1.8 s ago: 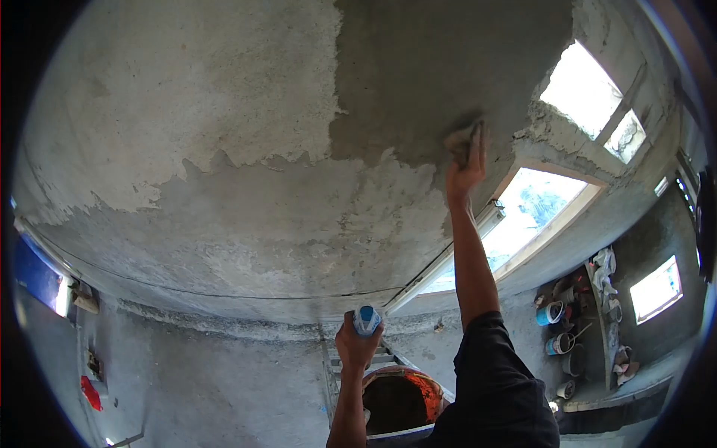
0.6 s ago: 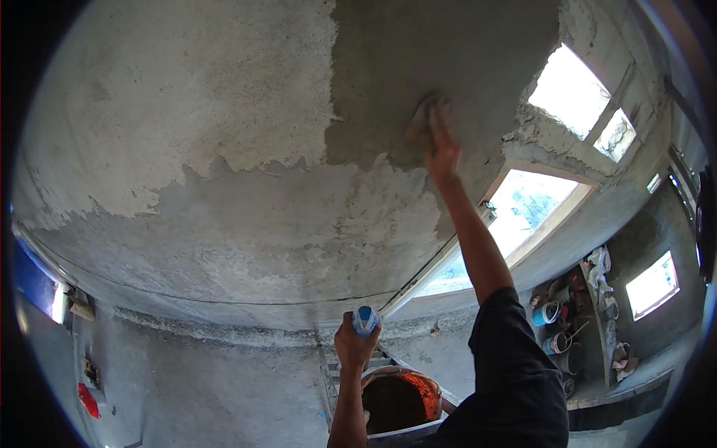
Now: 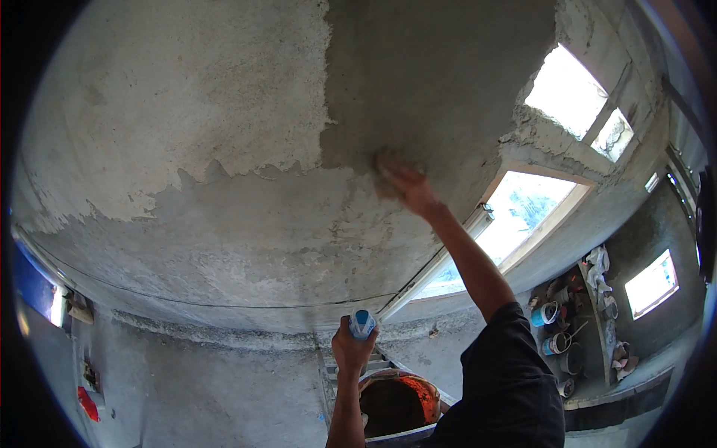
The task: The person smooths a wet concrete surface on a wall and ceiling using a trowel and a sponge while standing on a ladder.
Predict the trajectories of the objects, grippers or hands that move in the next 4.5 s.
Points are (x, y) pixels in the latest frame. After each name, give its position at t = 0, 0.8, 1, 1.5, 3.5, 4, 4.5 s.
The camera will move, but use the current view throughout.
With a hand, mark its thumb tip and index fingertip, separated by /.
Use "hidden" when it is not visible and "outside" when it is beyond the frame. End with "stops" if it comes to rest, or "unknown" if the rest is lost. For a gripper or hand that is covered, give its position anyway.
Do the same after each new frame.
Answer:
cement-stained sponge: (389, 174) (441, 97) (401, 169) (423, 158) (504, 408) (496, 360) (500, 318)
right hand: (401, 178)/(391, 155) (438, 117)/(444, 90) (413, 178)/(407, 156) (428, 171)/(421, 143) (497, 401)/(501, 398) (503, 353)/(500, 352) (504, 315)/(502, 314)

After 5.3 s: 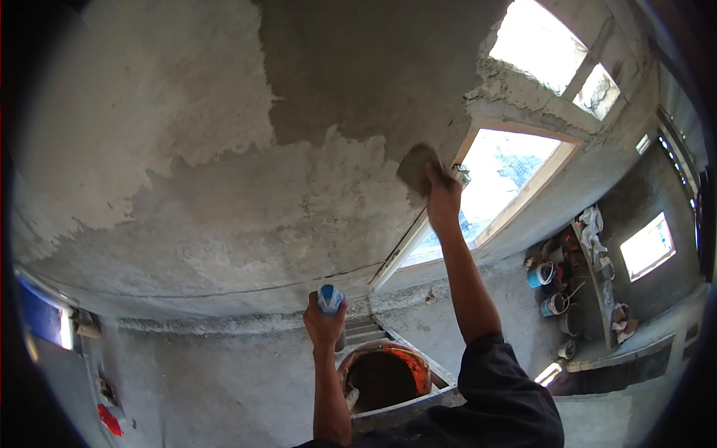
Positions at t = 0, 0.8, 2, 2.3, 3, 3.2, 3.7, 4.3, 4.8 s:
cement-stained sponge: (421, 169) (392, 75) (294, 204) (395, 88) (294, 224) (303, 222) (380, 279) (451, 327) (448, 333)
plastic water bottle with blue cap: (329, 302) (332, 303) (331, 303) (331, 302) (338, 302) (343, 303) (340, 297) (375, 339) (416, 367)
left hand: (345, 299)/(326, 299) (345, 300)/(328, 300) (346, 300)/(327, 301) (346, 300)/(327, 301) (354, 303)/(334, 301) (356, 305)/(336, 302) (353, 301)/(331, 293) (399, 345)/(372, 318) (438, 375)/(419, 354)
right hand: (430, 166)/(430, 160) (379, 94)/(383, 66) (311, 197)/(287, 184) (374, 108)/(372, 77) (308, 214)/(289, 203) (309, 219)/(294, 207) (492, 318)/(486, 314) (452, 324)/(454, 319) (409, 349)/(395, 336)

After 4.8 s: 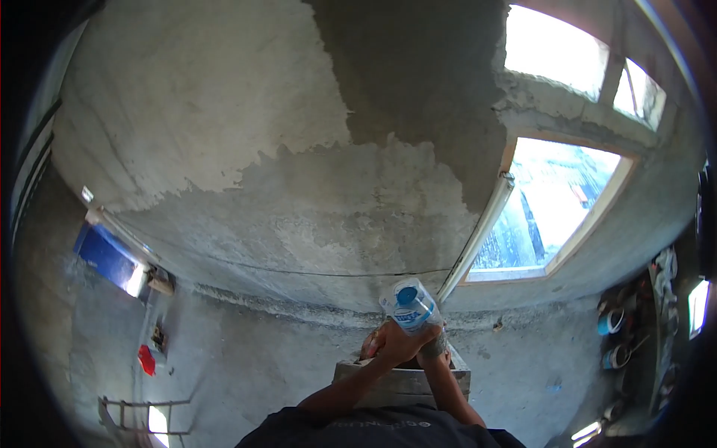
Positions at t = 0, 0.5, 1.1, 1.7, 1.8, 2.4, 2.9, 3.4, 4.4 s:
cement-stained sponge: (467, 314) (459, 315) (461, 315) (447, 296) (444, 294) (440, 287) hidden hidden hidden
plastic water bottle with blue cap: (417, 317) (423, 305) (413, 301) (406, 293) (396, 291) (406, 265) (386, 259) (470, 299) (454, 286)
left hand: (433, 329)/(424, 308) (411, 320)/(424, 287) (414, 315)/(431, 284) (401, 305)/(413, 276) (398, 303)/(411, 274) (405, 280)/(405, 254) (393, 246)/(388, 242) (496, 284)/(490, 255) (467, 254)/(460, 231)
right hand: (426, 315)/(419, 304) (463, 307)/(459, 301) (468, 308)/(463, 303) (447, 289)/(442, 289) (443, 286)/(439, 286) (444, 281)/(440, 283) (414, 288)/(406, 285) (479, 316)/(465, 306) (461, 309)/(447, 302)

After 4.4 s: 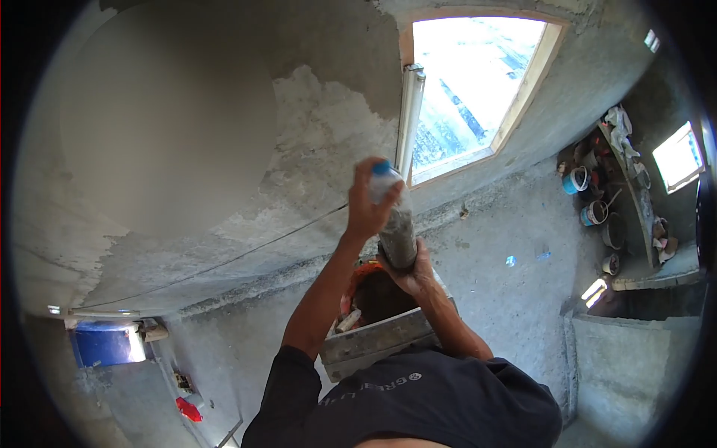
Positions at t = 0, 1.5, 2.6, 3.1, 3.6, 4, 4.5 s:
cement-stained sponge: hidden (435, 238) (369, 213) (373, 211) (366, 169) (305, 5) (314, 25)
plastic water bottle with blue cap: (393, 217) (283, 238) (317, 237) (313, 222) (287, 250) (289, 238) (298, 233)
left hand: (391, 179)/(372, 155) (275, 233)/(281, 228) (345, 229)/(343, 199) (322, 216)/(299, 194) (294, 237)/(277, 237) (295, 224)/(277, 226) (309, 220)/(290, 220)
right hand: (414, 235)/(395, 233) (437, 231)/(433, 223) (369, 204)/(366, 205) (371, 208)/(369, 206) (362, 164)/(363, 160) (308, 9)/outside (319, 44)/(309, 18)

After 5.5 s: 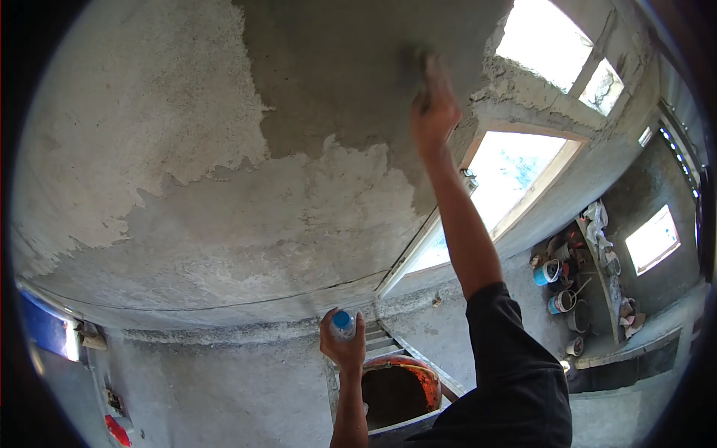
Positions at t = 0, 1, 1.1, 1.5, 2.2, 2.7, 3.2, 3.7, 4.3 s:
cement-stained sponge: (425, 74) (414, 50) (404, 94) (405, 86) (397, 92) (397, 109) (423, 68) (405, 80) (345, 134)
plastic water bottle with blue cap: (343, 326) (344, 325) (344, 325) (345, 324) (342, 325) (329, 317) (352, 323) stops
left hand: (359, 316)/(337, 312) (361, 315)/(338, 310) (360, 315)/(337, 311) (361, 314)/(338, 310) (358, 314)/(336, 310) (342, 306)/(321, 304) (366, 312)/(344, 308) stops
right hand: (413, 101)/(416, 64) (419, 84)/(411, 50) (410, 115)/(398, 84) (414, 104)/(403, 72) (408, 109)/(400, 79) (407, 115)/(395, 85) (418, 91)/(414, 57) (404, 109)/(394, 78) (365, 146)/(340, 116)

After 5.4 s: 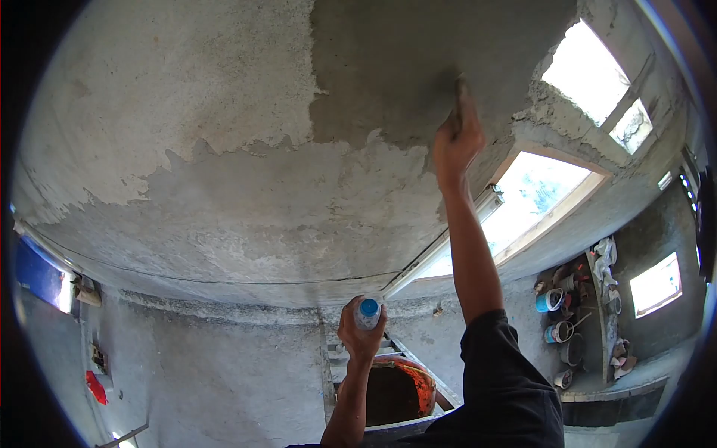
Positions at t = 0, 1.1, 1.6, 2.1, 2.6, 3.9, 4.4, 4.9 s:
cement-stained sponge: (458, 101) (427, 137) (384, 139) (366, 138) (391, 129) (374, 100) (372, 81) (430, 260)
right hand: (452, 116)/(458, 85) (429, 150)/(425, 120) (393, 158)/(374, 134) (380, 152)/(366, 122) (394, 136)/(386, 102) (377, 116)/(369, 89) (370, 111)/(355, 80) (434, 254)/(427, 246)

